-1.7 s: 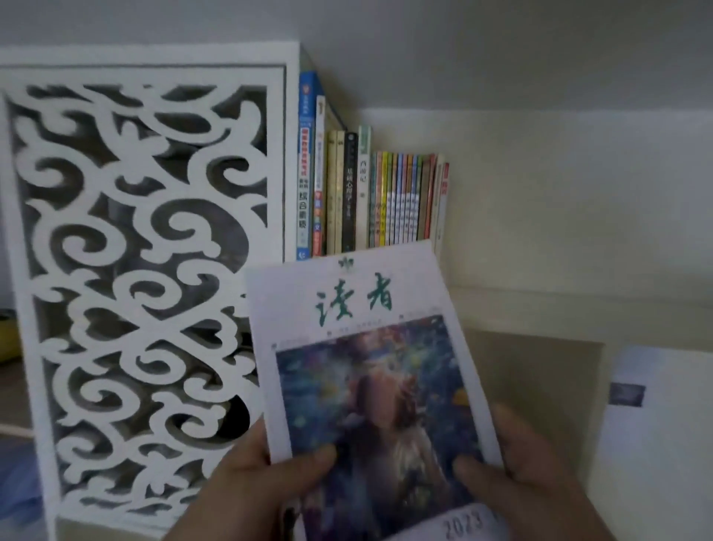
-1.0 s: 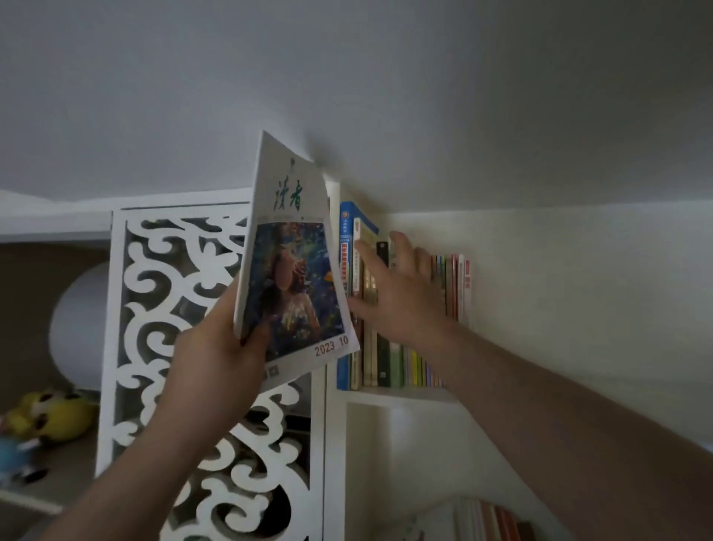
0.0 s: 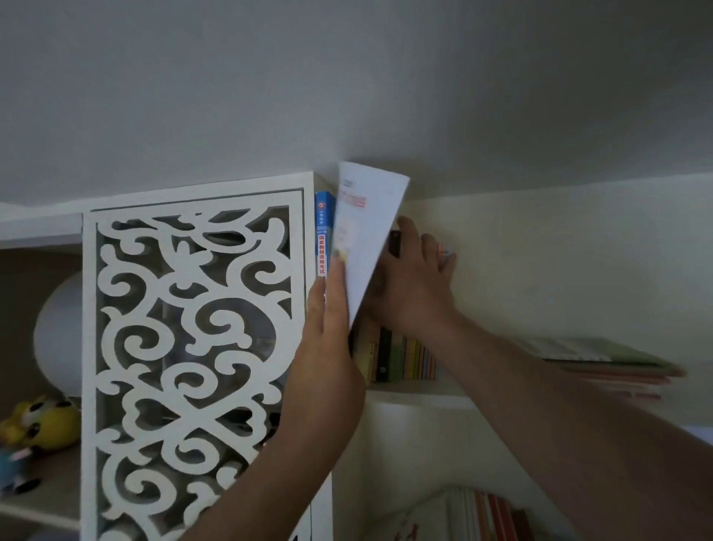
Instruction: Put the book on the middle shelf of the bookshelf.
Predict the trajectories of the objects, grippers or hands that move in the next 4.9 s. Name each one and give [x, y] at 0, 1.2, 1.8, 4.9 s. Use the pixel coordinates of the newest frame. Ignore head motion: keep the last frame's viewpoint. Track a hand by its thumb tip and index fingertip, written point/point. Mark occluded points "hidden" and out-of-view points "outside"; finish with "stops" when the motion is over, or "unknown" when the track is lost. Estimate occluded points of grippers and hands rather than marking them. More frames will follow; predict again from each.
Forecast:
Reader magazine with green title and dark blue cover: [362, 240] [340, 283] [343, 269] [343, 269]
pale yellow book with colorful spine: hidden [348, 297] [338, 289] [336, 257]
row of assorted books: [399, 329] [386, 316] [378, 312] [384, 303]
left hand: [341, 346]/[331, 262] [334, 355]/[333, 314] [343, 355]/[316, 309] [278, 467]/[263, 432]
right hand: [344, 293]/[365, 240] [336, 299]/[346, 244] [326, 298]/[337, 241] [378, 394]/[367, 363]

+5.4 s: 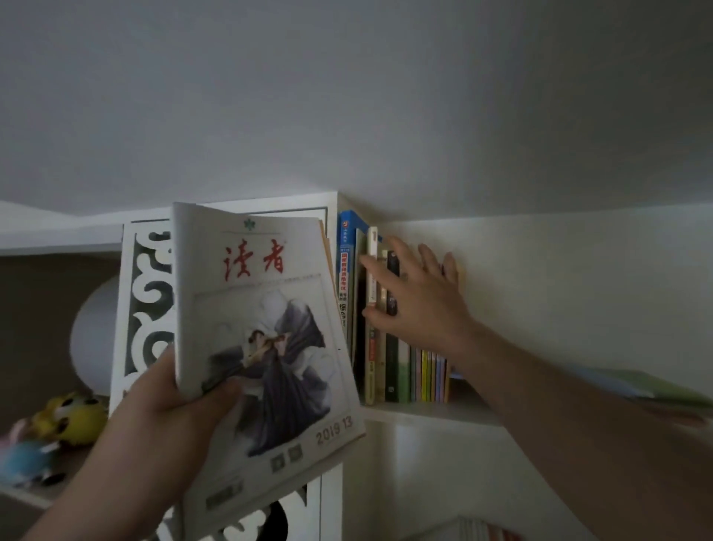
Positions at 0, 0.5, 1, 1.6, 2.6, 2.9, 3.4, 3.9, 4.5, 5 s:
Reader magazines with dark-gowned figure on cover: [267, 363] [371, 260] [385, 263] [395, 283] [357, 297] [364, 301] [370, 293] [370, 293] [428, 337] [438, 324]
blue textbook: [346, 290] [346, 290] [346, 290] [346, 290] [346, 290] [346, 290] [346, 290] [346, 290] [346, 290] [441, 330]
pale yellow book with colorful spine: [371, 312] [407, 324] [407, 313] [415, 300] [376, 314] [394, 315] [438, 319] [478, 324] [494, 346] [496, 340]
row of assorted books: [409, 335] [442, 348] [440, 354] [438, 353] [412, 343] [428, 347] [466, 355] [504, 358] [529, 366] [527, 367]
left hand: [233, 386]/[244, 359] [333, 297]/[331, 227] [368, 336]/[369, 269] [403, 314]/[386, 275] [364, 318]/[352, 276] [370, 326]/[358, 278] [440, 322]/[435, 327] [456, 415]/[464, 331] [487, 400]/[465, 334] [468, 346]/[452, 305]
right hand: [363, 310]/[364, 252] [403, 308]/[408, 271] [392, 306]/[414, 270] [394, 298]/[412, 246] [371, 277]/[387, 233] [397, 291]/[407, 263] [464, 349]/[474, 295] [515, 373]/[510, 295] [537, 390]/[543, 300] [532, 389]/[545, 299]

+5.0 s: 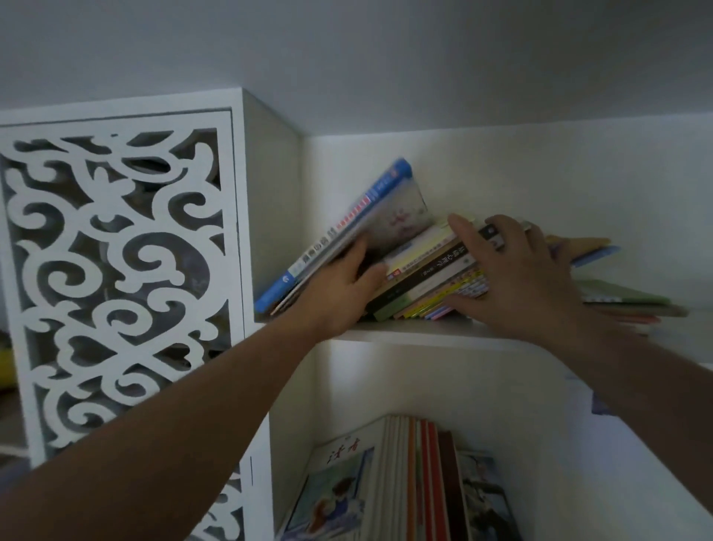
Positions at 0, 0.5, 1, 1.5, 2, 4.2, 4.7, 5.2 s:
Reader magazines with dark-gowned figure on cover: [362, 243] [292, 216] [293, 225] [292, 232] [355, 274] stops
Reader magazines with girl and dog on cover: [334, 485] [334, 485] [334, 485] [334, 485] [334, 485] hidden hidden [437, 423]
blue textbook: [334, 236] [255, 209] [252, 213] [251, 207] [330, 267] stops
pale yellow book with colorful spine: [412, 254] [385, 275] [375, 278] [366, 279] stops
row of assorted books: [440, 279] [440, 283] [432, 281] [411, 293] stops
left hand: [384, 260]/[373, 222] [359, 177]/[334, 163] [309, 280]/[308, 244] [305, 259]/[309, 240] [318, 302]/[316, 264] unknown
right hand: [443, 298]/[459, 210] [444, 295]/[458, 212] [443, 295]/[459, 219] [444, 293]/[440, 216] [426, 292]/[417, 232] unknown

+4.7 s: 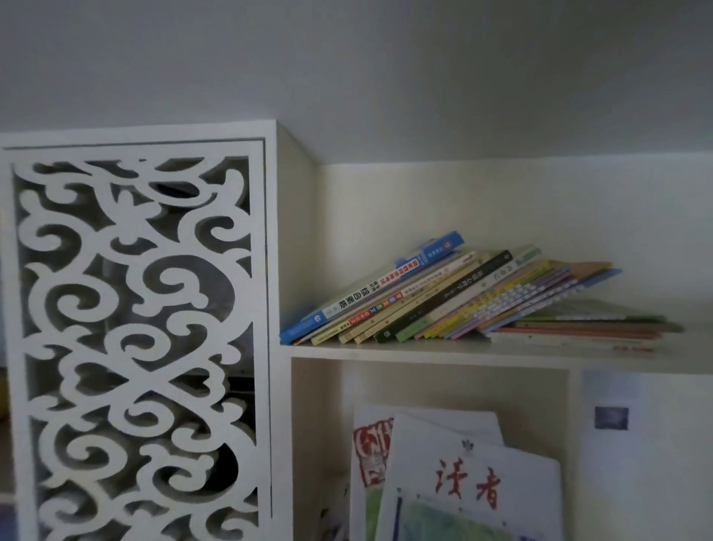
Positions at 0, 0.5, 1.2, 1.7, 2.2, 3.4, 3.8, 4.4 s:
Reader magazines with girl and dog on cover: hidden [478, 437] [453, 424] [411, 362] [250, 343] [249, 339] [233, 231] [314, 194]
blue textbook: [373, 288] [373, 288] [373, 288] [373, 288] [393, 276] [377, 256] [360, 241] [276, 329]

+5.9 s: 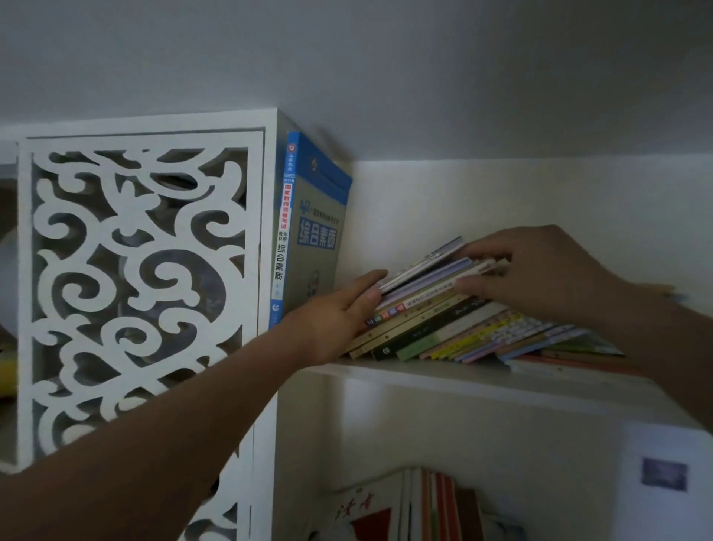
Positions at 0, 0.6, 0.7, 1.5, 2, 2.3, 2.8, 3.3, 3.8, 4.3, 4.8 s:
Reader magazines with girl and dog on cover: [401, 277] [359, 320] stops
Reader magazines with white horse on red cover: [368, 515] [368, 515] outside outside outside outside outside outside [432, 534] [413, 429] [316, 128]
left hand: [383, 286]/[391, 267] [344, 469]/[357, 412] outside/[364, 515] outside outside outside outside outside [392, 531]/[394, 497] [369, 466]/[359, 427] [258, 204]/[260, 161]
right hand: [453, 285]/[455, 256] [433, 475]/[417, 464] outside/[383, 507] outside/[446, 519] outside outside outside outside outside/[489, 524] [441, 470]/[452, 428] [372, 279]/[383, 176]

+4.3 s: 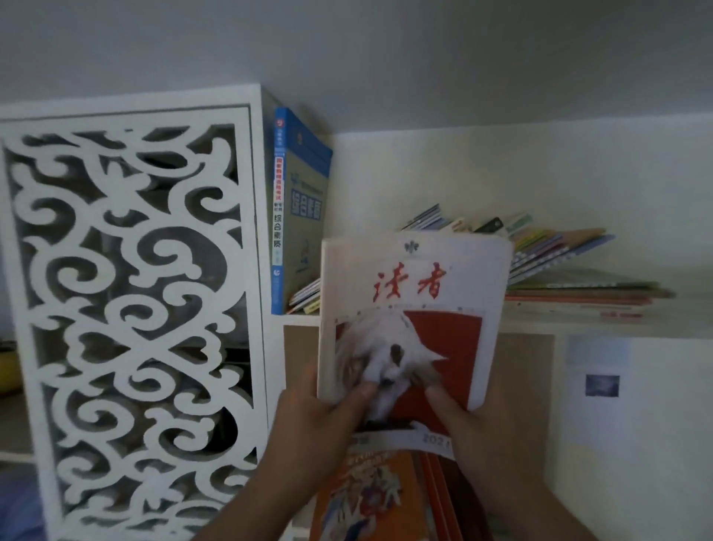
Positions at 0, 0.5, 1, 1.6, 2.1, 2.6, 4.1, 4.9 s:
Reader magazines with dark-gowned figure on cover: [360, 274] [360, 274] [360, 274] [369, 215] [339, 203] [308, 190] [303, 235] hidden
Reader magazines with girl and dog on cover: [414, 221] [414, 221] [414, 221] [365, 208] [324, 160] [302, 191] [299, 229] [307, 290]
Reader magazines with white horse on red cover: [407, 346] [320, 106] [383, 219] [356, 203] [310, 185] [296, 198] [291, 229] [300, 292]
pale yellow book with colorful spine: [376, 272] [376, 272] [376, 272] [378, 224] [351, 214] [322, 202] [322, 227] [320, 286]
stack of orange, red and brown books: [384, 496] [384, 496] [384, 496] [384, 496] [384, 496] [384, 496] [384, 496] [402, 488]
left hand: [374, 380]/[362, 354] [267, 170]/[268, 132] [353, 257]/[368, 198] [350, 221]/[344, 204] [340, 230]/[311, 159] [344, 254]/[304, 203] [343, 440]/[353, 381] outside/[417, 495]
right hand: [428, 382]/[435, 349] [366, 231]/[370, 142] [405, 244]/[401, 214] [403, 193]/[398, 175] [324, 152]/[301, 114] [280, 202]/[302, 176] [320, 274]/[317, 240] outside/[467, 502]

